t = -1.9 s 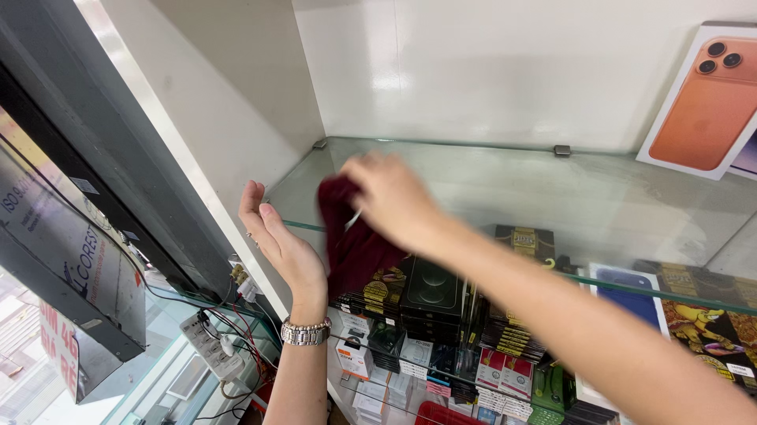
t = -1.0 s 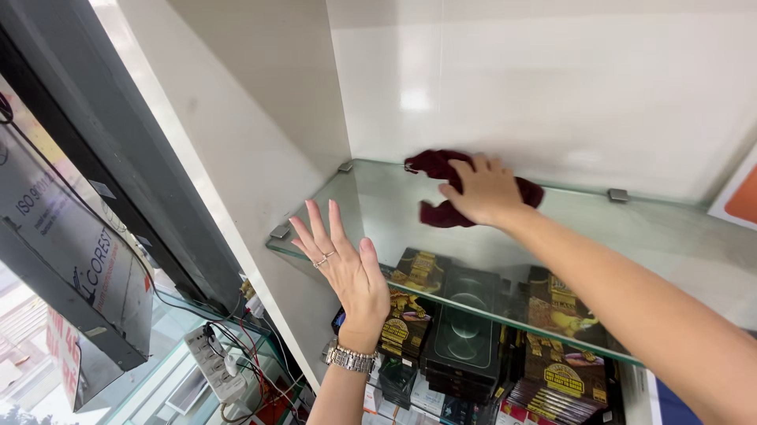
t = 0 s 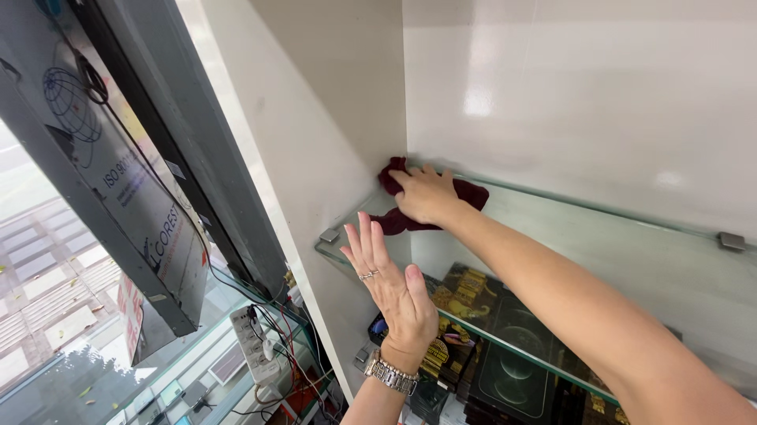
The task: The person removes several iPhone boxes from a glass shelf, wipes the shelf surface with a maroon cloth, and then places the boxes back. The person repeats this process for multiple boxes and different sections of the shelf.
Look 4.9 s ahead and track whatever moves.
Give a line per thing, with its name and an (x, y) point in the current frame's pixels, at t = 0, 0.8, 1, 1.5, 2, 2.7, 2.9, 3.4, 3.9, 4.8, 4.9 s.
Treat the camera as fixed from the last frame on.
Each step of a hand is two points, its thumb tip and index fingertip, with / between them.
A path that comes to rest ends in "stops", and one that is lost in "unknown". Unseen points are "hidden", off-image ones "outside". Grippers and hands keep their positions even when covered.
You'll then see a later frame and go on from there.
maroon cloth: (420, 201) (364, 247) (370, 259) (499, 355) (672, 292) (444, 261) (508, 206) (398, 217) (585, 231) outside outside
left hand: (409, 261)/(373, 222) (414, 269)/(361, 236) (413, 286)/(357, 245) (399, 269)/(346, 220) (411, 264)/(367, 217) (390, 254)/(346, 211) (366, 259)/(324, 218) (349, 254)/(300, 221) (473, 266)/(409, 215) (740, 352)/(706, 298) outside/(727, 308)
right hand: (401, 194)/(392, 170) (336, 262)/(328, 243) (341, 272)/(335, 252) (492, 338)/(466, 344) (694, 264)/(648, 234) (434, 280)/(426, 260) (489, 209)/(483, 194) (361, 233)/(362, 205) (562, 236)/(559, 220) outside outside

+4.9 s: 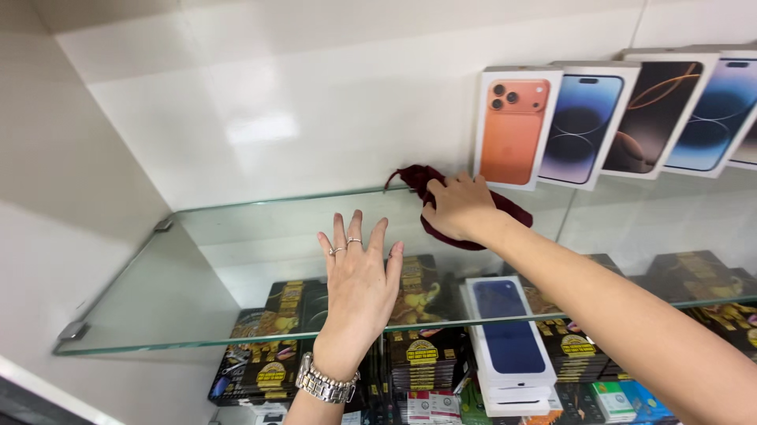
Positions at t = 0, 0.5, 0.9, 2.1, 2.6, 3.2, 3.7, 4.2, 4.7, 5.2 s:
maroon cloth: (459, 210) (514, 252) (624, 260) (503, 254) (447, 237) (394, 228) (316, 257) (293, 215) (220, 292) (472, 245)
left hand: (399, 246)/(381, 219) (471, 236)/(458, 204) (517, 228)/(506, 197) (407, 197)/(400, 181) (336, 221)/(337, 204) (277, 232)/(283, 216) (213, 251)/(227, 234) (118, 288)/(101, 256) (76, 308)/(67, 266) (326, 210)/(334, 180)
right hand: (429, 205)/(438, 188) (470, 245)/(471, 225) (581, 247)/(571, 230) (465, 263)/(438, 237) (413, 246)/(395, 228) (366, 241)/(345, 226) (283, 269)/(261, 257) (256, 222)/(252, 203) (171, 328)/(152, 308) (441, 250)/(417, 232)

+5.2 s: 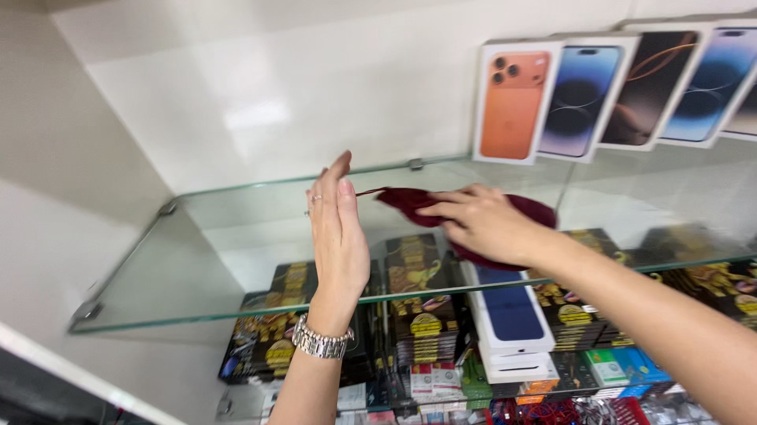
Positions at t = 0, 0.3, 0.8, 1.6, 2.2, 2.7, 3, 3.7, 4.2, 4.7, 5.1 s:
maroon cloth: (479, 222) (581, 216) (515, 196) (452, 237) (470, 230) stops
pair of iPhone boxes with orange phone picture: (512, 104) (512, 104) (512, 104) (512, 104) (495, 109) (525, 108) (544, 105) outside (728, 372) (524, 284) (502, 295)
left hand: (341, 183)/(346, 156) (414, 178)/(419, 162) (459, 159)/(450, 128) (435, 155)/(417, 132) (475, 110)/(455, 109) (512, 110)/(500, 111) (529, 107)/(516, 107) outside/(750, 234) (678, 331)/(649, 322) (488, 278)/(476, 268) (470, 278)/(459, 275)
right hand: (448, 228)/(424, 211) (564, 191)/(538, 181) (508, 154)/(485, 151) (474, 213)/(465, 197) (580, 119)/(599, 94) (542, 132)/(575, 90) (566, 125)/(591, 87) outside outside/(717, 374) (549, 271)/(529, 278) (521, 272)/(514, 279)

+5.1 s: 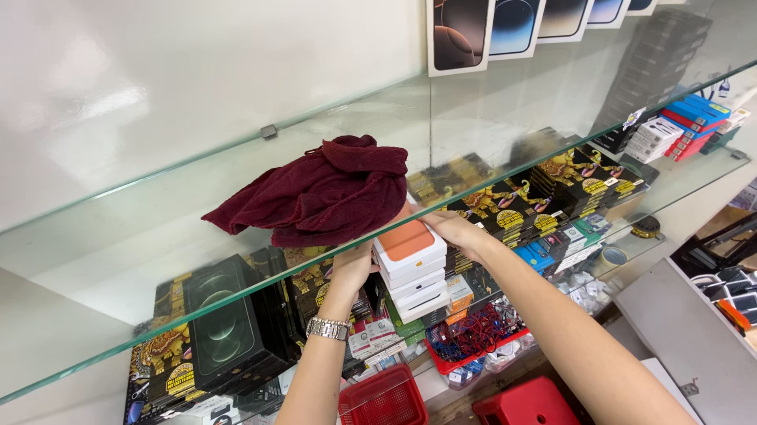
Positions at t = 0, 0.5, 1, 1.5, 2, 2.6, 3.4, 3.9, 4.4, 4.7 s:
pair of iPhone boxes with orange phone picture: (405, 236) (413, 219) (412, 212) stops
pair of iPhone boxes with black and copper phone picture: (460, 32) (460, 32) (460, 32) (460, 32) (460, 32) (460, 32) (447, 3) (477, 2) (475, 7) (468, 4)
left hand: (371, 229)/(364, 229) (436, 233)/(418, 210) (542, 203)/(532, 191) (584, 199)/(578, 196) (606, 188)/(601, 192) (665, 97)/(649, 81) (416, 20)/(405, 24) (447, 18)/(433, 19) (454, 25)/(457, 25) (443, 25)/(443, 29)
right hand: (416, 209)/(416, 217) (448, 197)/(444, 196) (545, 199)/(542, 208) (586, 198)/(581, 211) (635, 176)/(633, 198) (669, 85)/(658, 126) (483, 23)/outside (513, 15)/outside (498, 26)/outside (499, 15)/outside

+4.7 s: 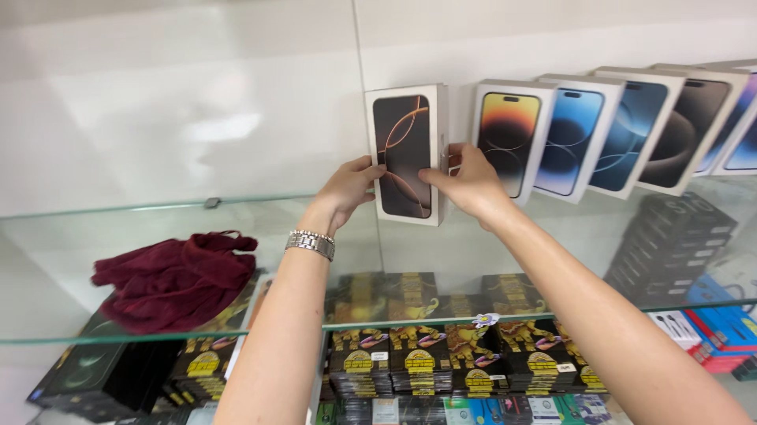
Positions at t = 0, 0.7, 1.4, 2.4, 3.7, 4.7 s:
pair of iPhone boxes with black and copper phone picture: (405, 156) (186, 218) outside (63, 392) (58, 330) (61, 331)
left hand: (381, 166)/(390, 167) (124, 234)/(132, 242) outside outside outside (431, 132)/(416, 125)
right hand: (423, 175)/(448, 154) (210, 242)/(240, 229) outside (91, 384)/(105, 398) (146, 329)/(156, 321) (478, 192)/(472, 172)

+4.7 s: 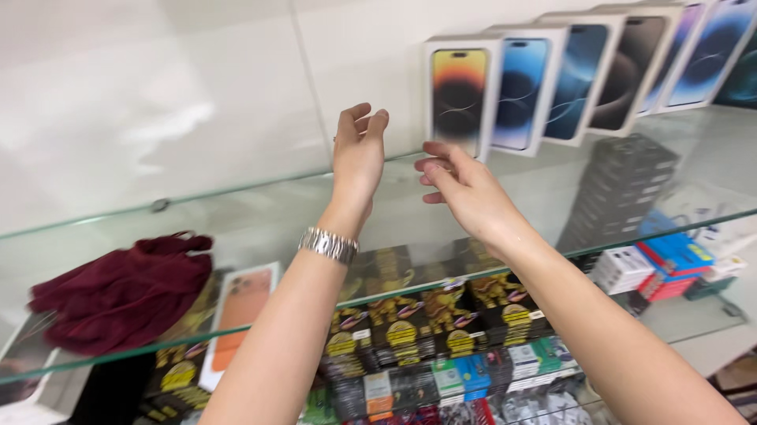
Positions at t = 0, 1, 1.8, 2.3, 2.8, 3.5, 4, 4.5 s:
bunch of iPhone boxes with gold phone picture: (459, 99) (490, 107) (534, 105) (530, 104) (532, 102) (696, 117) outside (527, 357)
left hand: (380, 114)/(366, 109) (458, 111)/(458, 104) (500, 113)/(515, 109) (503, 128)/(508, 115) (499, 111)/(507, 109) (651, 111)/(640, 148) (737, 344)/(701, 353) (495, 350)/(490, 371)
right hand: (430, 167)/(424, 148) (512, 139)/(555, 107) (551, 132)/(578, 103) (562, 145)/(603, 105) (548, 136)/(591, 92) (750, 152)/(720, 151) outside (565, 372)/(548, 379)

